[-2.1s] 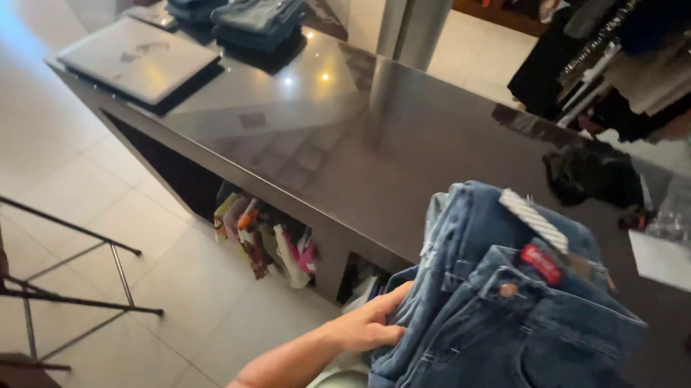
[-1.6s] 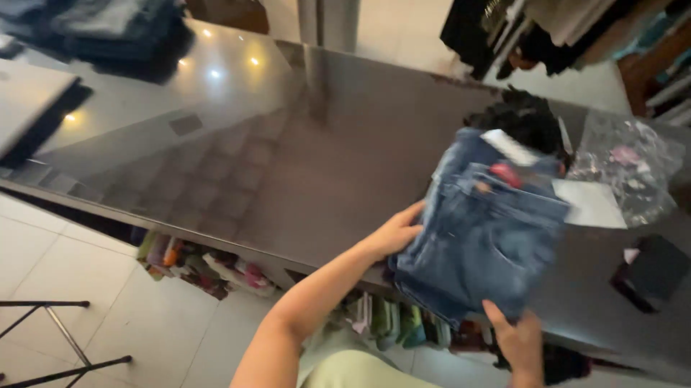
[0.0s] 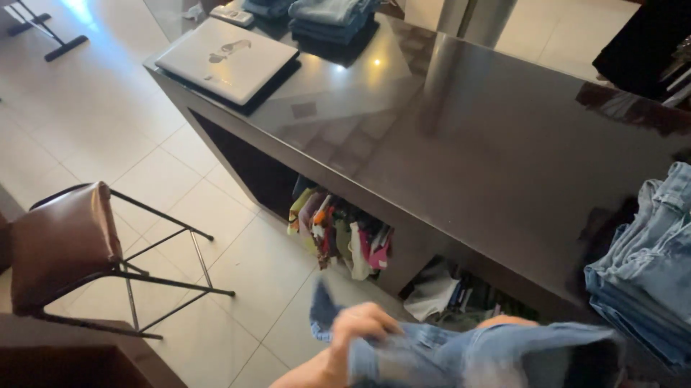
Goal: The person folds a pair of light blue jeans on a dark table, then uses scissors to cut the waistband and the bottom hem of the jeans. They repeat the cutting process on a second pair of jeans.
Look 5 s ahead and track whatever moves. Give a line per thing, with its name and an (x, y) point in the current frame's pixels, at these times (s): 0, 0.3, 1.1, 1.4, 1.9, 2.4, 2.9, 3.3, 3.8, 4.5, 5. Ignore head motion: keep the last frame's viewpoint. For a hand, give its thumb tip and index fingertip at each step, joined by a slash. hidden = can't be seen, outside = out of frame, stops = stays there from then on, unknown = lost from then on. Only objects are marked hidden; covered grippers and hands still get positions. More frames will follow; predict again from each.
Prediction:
blue cargo jeans with red label: (475, 354) (442, 266) (454, 122) (449, 124) (450, 143) (448, 138) (453, 137) (456, 114) (479, 88) (472, 75) (473, 84)
left hand: (371, 336)/(373, 326) (349, 264)/(348, 252) (419, 149)/(415, 125) (416, 145)/(415, 123) (439, 101)/(421, 84) (433, 88)/(428, 84) (425, 80)/(419, 77) (414, 150)/(423, 120) (435, 124)/(445, 108) (340, 132)/(353, 131) (357, 169)/(369, 143)
right hand: (496, 387)/(504, 371) (533, 315)/(534, 316) (475, 179)/(493, 159) (469, 184)/(490, 165) (496, 127)/(515, 123) (502, 120)/(514, 116) (517, 116)/(524, 114) (463, 191)/(475, 166) (495, 153)/(503, 136) (549, 244)/(541, 241) (512, 210)/(509, 204)

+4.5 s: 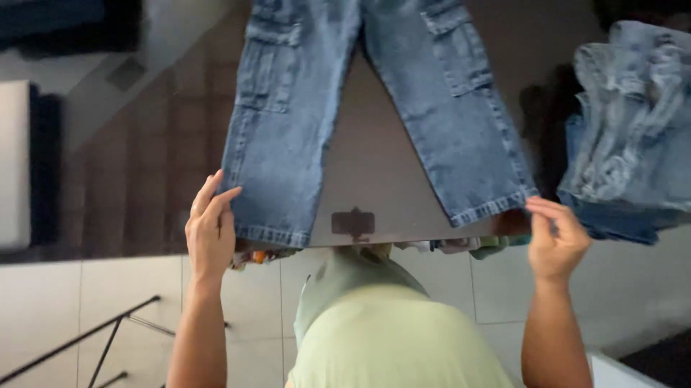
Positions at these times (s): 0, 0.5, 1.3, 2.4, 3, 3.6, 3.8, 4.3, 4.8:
blue cargo jeans with red label: (362, 32) (369, 45) (360, 133) (317, 182) (330, 109) (339, 105) stops
left hand: (222, 207)/(239, 192) (278, 223)/(268, 181) (297, 269)/(310, 265) (118, 208)/(98, 187) (310, 144)/(287, 108) (345, 142)/(340, 98) (347, 139)/(341, 97) (344, 136)/(339, 99) (299, 112)/(310, 89)
right hand: (540, 205)/(531, 206) (498, 202)/(493, 198) (251, 169)/(239, 150) (495, 22)/(476, 10) (405, 165)/(408, 125) (405, 168)/(408, 126) (408, 167)/(411, 125) (416, 160)/(418, 119) (427, 196)/(424, 169)

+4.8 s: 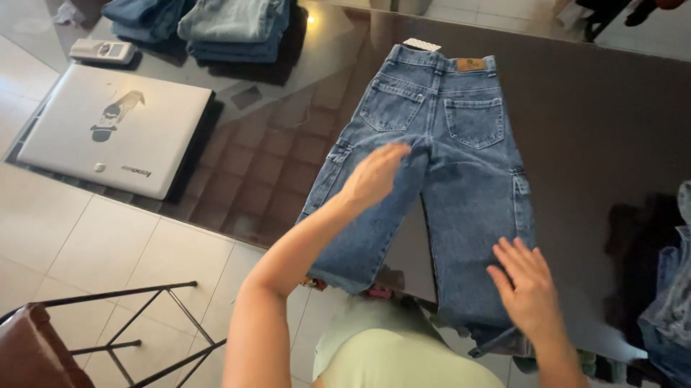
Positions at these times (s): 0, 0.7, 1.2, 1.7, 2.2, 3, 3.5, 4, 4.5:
blue cargo jeans with red label: (428, 167) (427, 175) (419, 188) (416, 232) (409, 243) (532, 186) (523, 82) (394, 122) (427, 207)
left hand: (395, 163)/(410, 148) (419, 136)/(425, 126) (356, 153)/(353, 126) (340, 163)/(334, 154) (387, 166)/(383, 151) unknown
right hand: (490, 272)/(494, 245) (527, 293)/(528, 275) (532, 342)/(509, 310) (536, 295)/(530, 282) (443, 201)/(440, 189) outside (579, 181)/(689, 81) (585, 183)/(596, 171) (595, 238)/(575, 225)

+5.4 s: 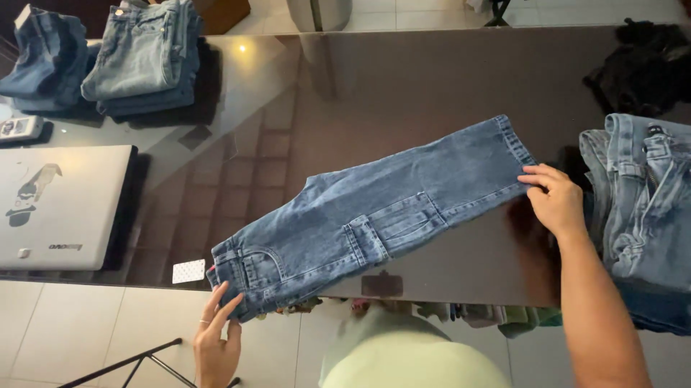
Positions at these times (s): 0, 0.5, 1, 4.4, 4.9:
blue cargo jeans with red label: (373, 216) (372, 214) (351, 245) hidden hidden
folded jeans stack with pale blue pair on top: (142, 56) (142, 56) (142, 56) (128, 53) (181, 65)
left hand: (230, 319)/(240, 297) (245, 301)/(251, 301) (290, 317)/(261, 310) (108, 78)/(101, 73) (168, 82)/(149, 58)
right hand: (536, 188)/(520, 180) (518, 166)/(534, 156) (409, 254)/(405, 215) unknown

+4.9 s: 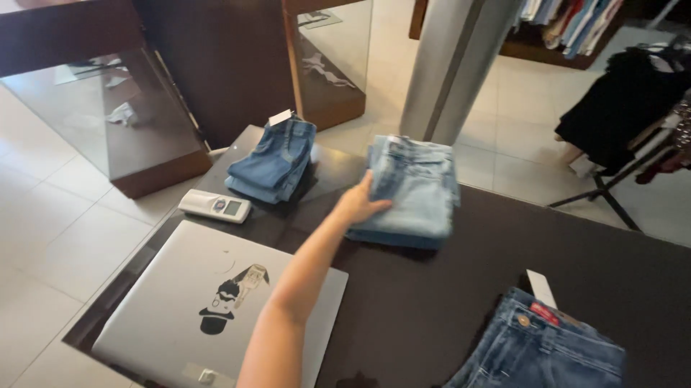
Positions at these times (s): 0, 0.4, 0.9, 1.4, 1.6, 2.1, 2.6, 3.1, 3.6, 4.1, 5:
folded jeans stack with pale blue pair on top: (408, 192) (488, 224) (504, 244) (494, 245) (491, 246) (479, 248) (478, 367) outside (478, 351) (466, 350) (483, 344)
left hand: (391, 203)/(371, 173) (466, 258)/(443, 214) (468, 255)/(445, 221) (469, 256)/(447, 219) (470, 256)/(448, 217) (481, 230)/(448, 192) (449, 369)/(428, 307) (459, 345)/(458, 337) outside outside (474, 338)/(472, 288)

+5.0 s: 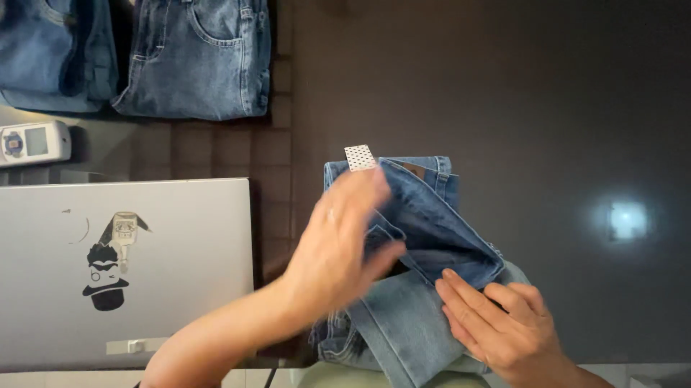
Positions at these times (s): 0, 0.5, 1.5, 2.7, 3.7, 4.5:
folded jeans stack with pale blue pair on top: (405, 269) (402, 267) (395, 266) (412, 285) (422, 153) (492, 2)
left hand: (399, 243)/(386, 188) (418, 292)/(419, 290) (383, 285)/(389, 286) (368, 349)/(381, 327) (436, 233)/(443, 179) (481, 100)/(486, 39)
right hand: (450, 303)/(442, 285) (444, 305)/(452, 304) (491, 304)/(486, 290) (455, 323)/(483, 262) (538, 330)/(543, 303) outside

